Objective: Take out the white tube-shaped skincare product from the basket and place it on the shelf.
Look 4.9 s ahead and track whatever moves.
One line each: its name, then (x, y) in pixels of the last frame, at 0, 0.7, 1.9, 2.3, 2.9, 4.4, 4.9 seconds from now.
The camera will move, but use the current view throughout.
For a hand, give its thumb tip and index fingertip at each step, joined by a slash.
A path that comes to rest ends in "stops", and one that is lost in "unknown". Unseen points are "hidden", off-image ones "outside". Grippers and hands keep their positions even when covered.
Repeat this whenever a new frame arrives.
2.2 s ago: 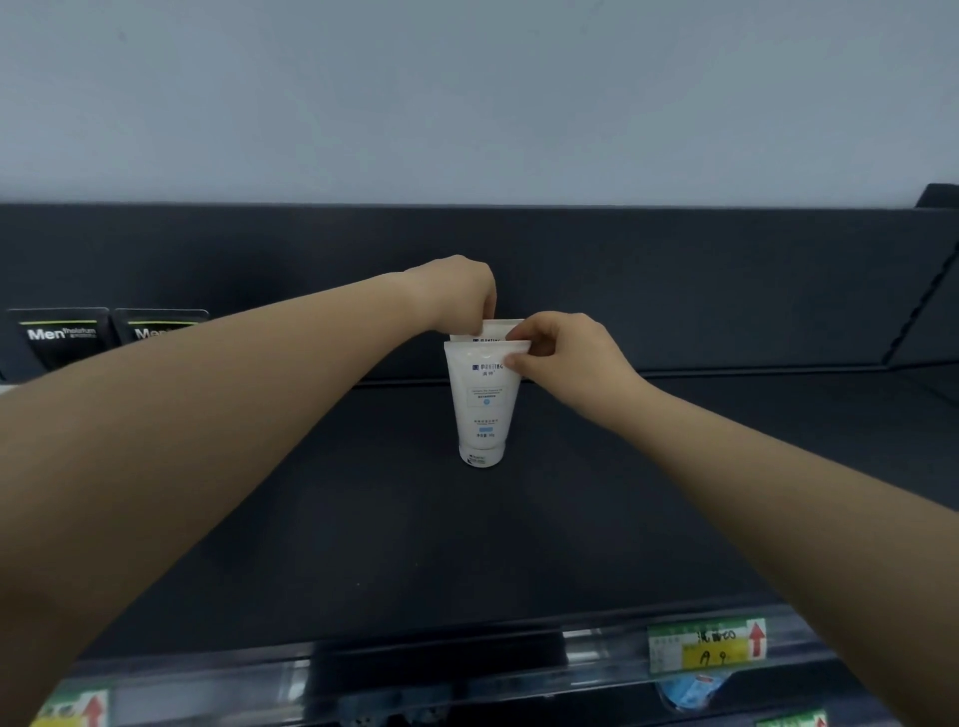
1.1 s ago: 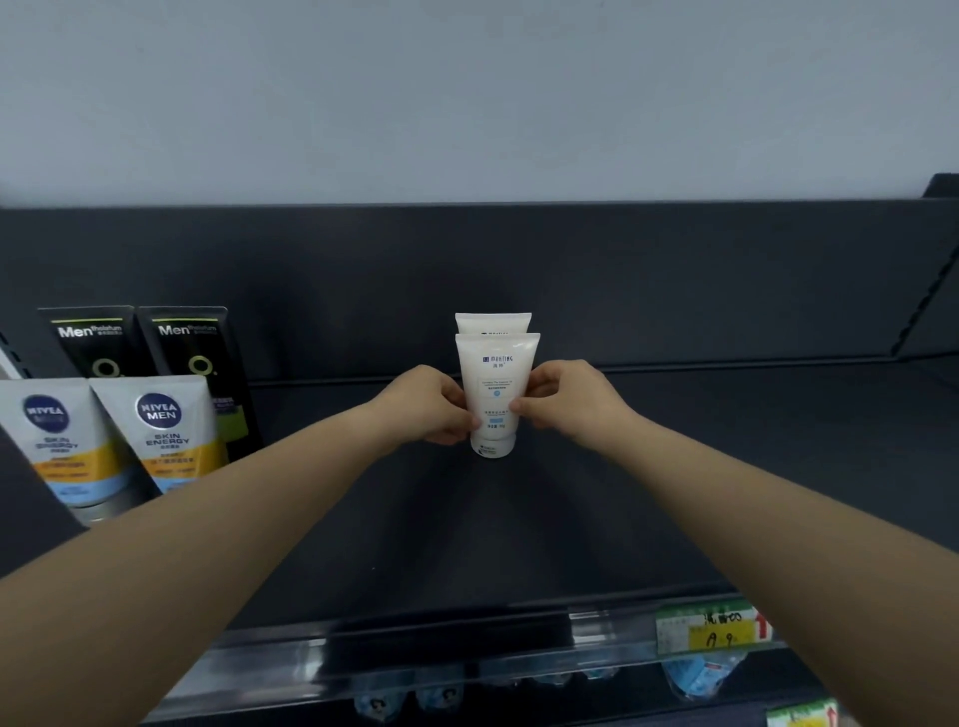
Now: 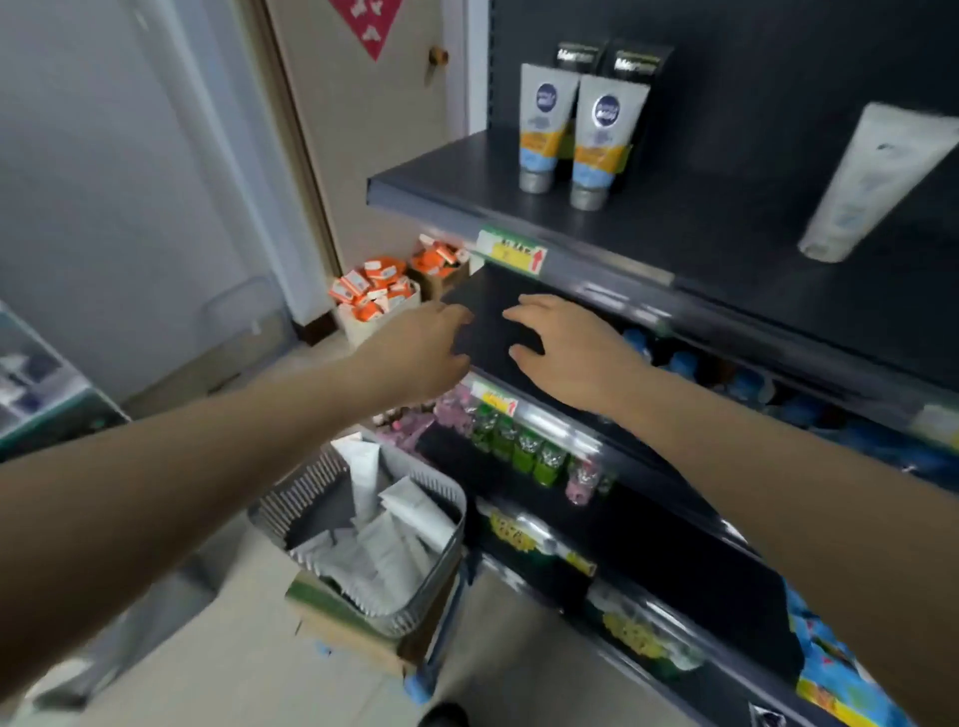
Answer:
white Manting tube: hidden hidden hidden (299, 529) (299, 496) (759, 326) (872, 174)
white Manting tube: hidden hidden hidden (342, 559) (334, 510) (823, 430) (938, 222)
left hand: (469, 351)/(470, 302) (251, 515)/(265, 507) (298, 534)/(306, 538) (276, 521)/(284, 528) (276, 485)/(276, 488) (768, 202)/(775, 227) (937, 41)/(912, 86)
right hand: (510, 342)/(504, 299) (335, 486)/(333, 486) (340, 534)/(335, 537) (328, 534)/(322, 540) (336, 486)/(336, 489) (894, 331)/(859, 333) outside

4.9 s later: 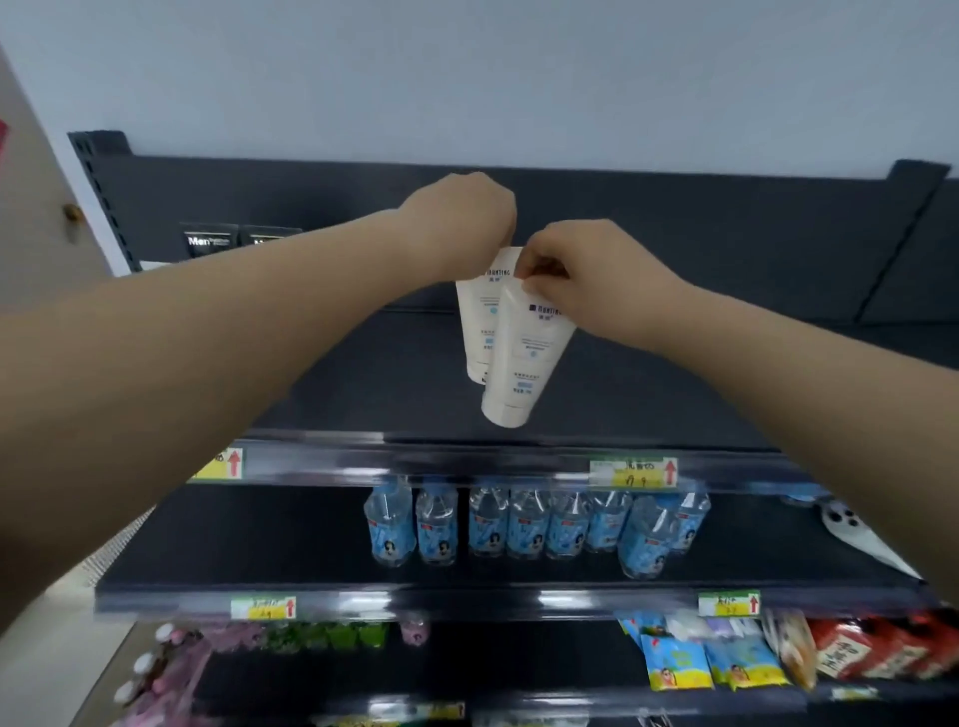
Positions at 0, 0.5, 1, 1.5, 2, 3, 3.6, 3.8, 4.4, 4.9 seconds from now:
white Manting tube: (481, 318) (469, 325) (469, 316) (475, 291) (471, 289) (486, 286) stops
white Manting tube: (526, 355) (498, 345) (493, 347) stops
left hand: (473, 228)/(475, 255) (469, 256)/(469, 272) (491, 271)/(481, 281) (496, 269)/(495, 279) (496, 270)/(495, 277) (449, 262)/(456, 250) (178, 548)/(197, 494) (27, 705)/(55, 636) outside outside
right hand: (539, 268)/(516, 274) (500, 280)/(486, 291) (491, 284)/(477, 292) (487, 286)/(476, 294) (480, 288)/(471, 294) (521, 273)/(518, 269) (270, 554)/(256, 511) (174, 675)/(151, 629) outside outside

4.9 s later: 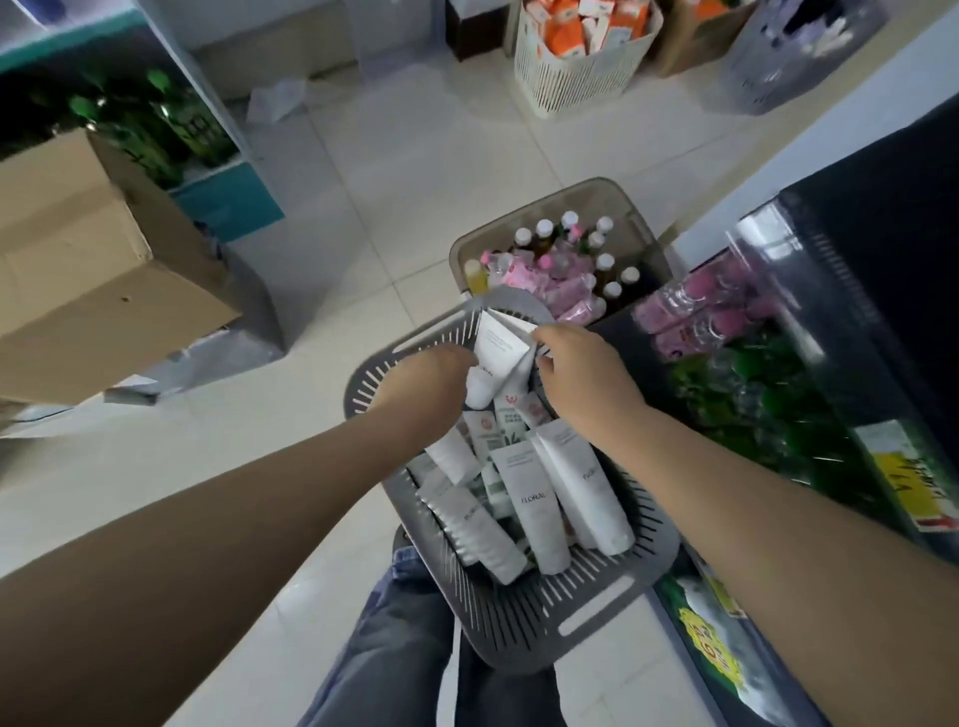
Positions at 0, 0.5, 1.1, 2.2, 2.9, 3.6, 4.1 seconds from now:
white Floral tube: (493, 357) (491, 382) (478, 388) (817, 567) hidden hidden hidden
white Floral tube: (520, 342) (512, 352) (501, 366) outside hidden hidden hidden
left hand: (445, 376)/(467, 361) (474, 344)/(494, 331) (438, 379)/(456, 381) outside unknown
right hand: (546, 352)/(535, 338) (526, 328)/(511, 318) (528, 337)/(514, 336) unknown

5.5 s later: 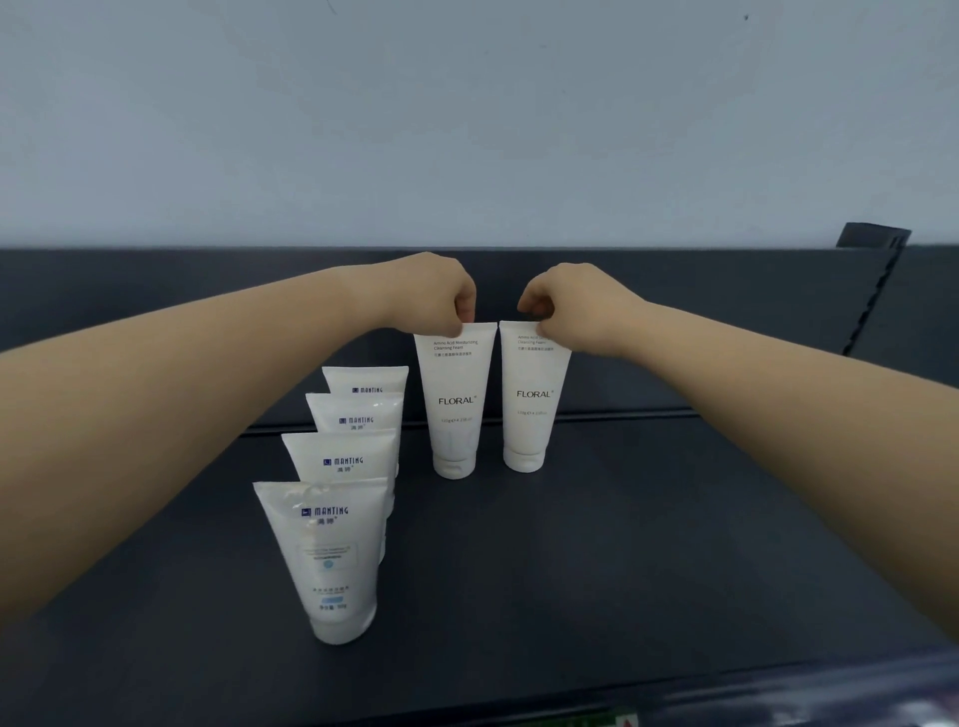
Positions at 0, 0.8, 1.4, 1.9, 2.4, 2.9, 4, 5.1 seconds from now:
left hand: (453, 317)/(467, 321) (445, 372)/(461, 325) unknown
right hand: (553, 316)/(519, 309) (537, 385)/(502, 352) outside unknown

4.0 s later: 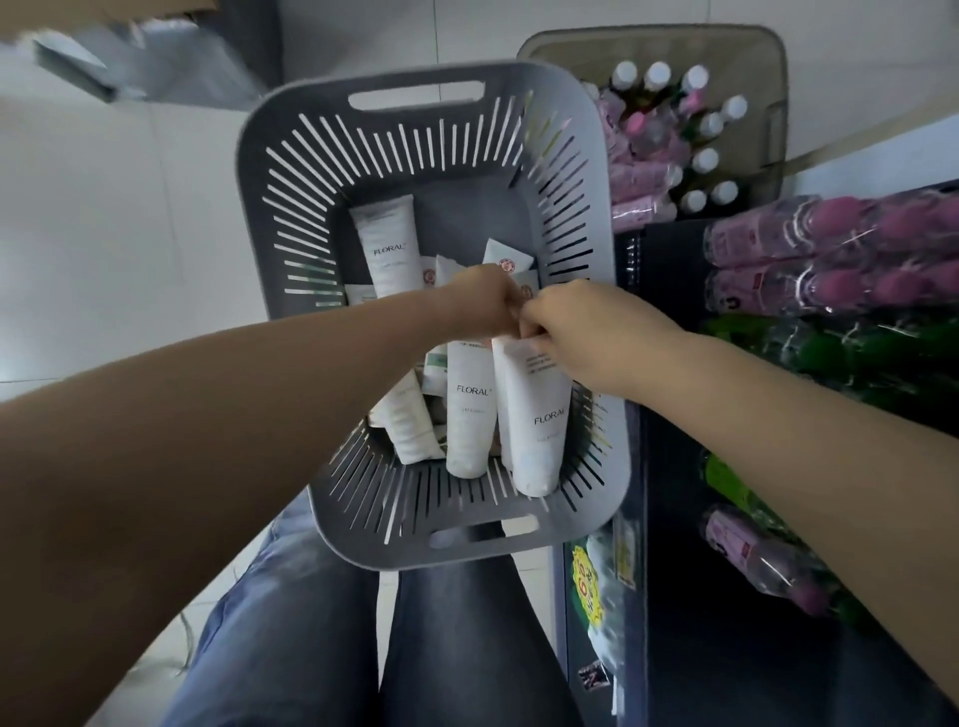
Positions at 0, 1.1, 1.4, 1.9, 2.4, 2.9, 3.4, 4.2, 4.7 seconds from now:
white Floral tube: (470, 402) outside hidden hidden hidden hidden hidden hidden hidden
white Floral tube: (538, 415) outside hidden hidden hidden hidden hidden hidden hidden
left hand: (515, 327)/(511, 335) outside/(716, 686) unknown
right hand: (551, 334)/(524, 339) outside unknown

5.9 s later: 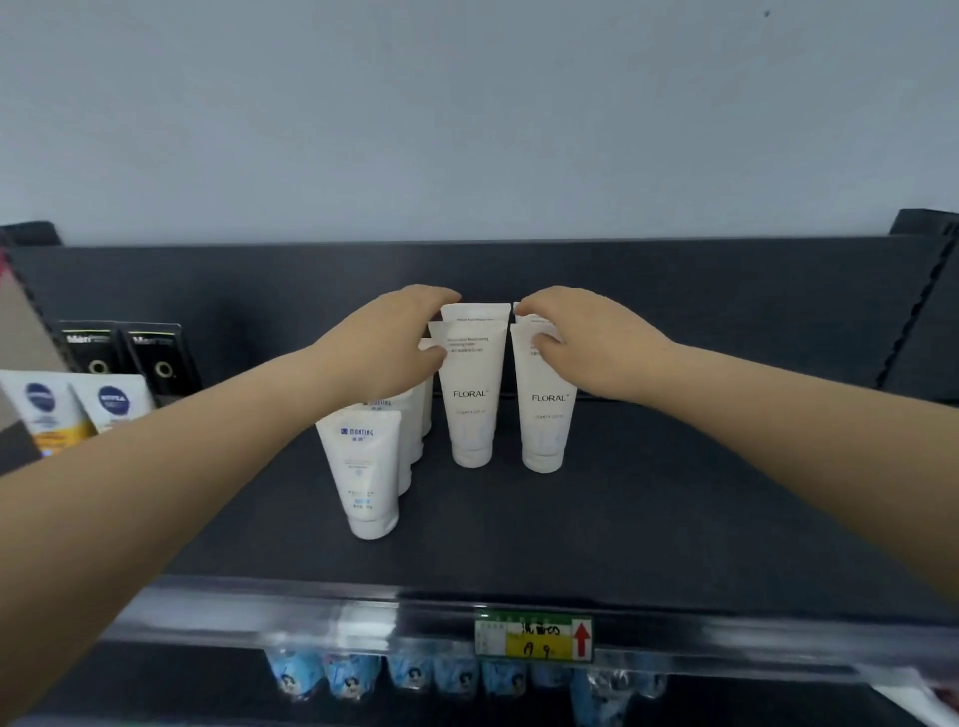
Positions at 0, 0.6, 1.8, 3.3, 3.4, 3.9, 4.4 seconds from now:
left hand: (443, 340)/(463, 294) (307, 520)/(304, 422) outside outside outside outside outside
right hand: (543, 328)/(515, 306) (393, 473)/(360, 418) outside outside outside outside outside

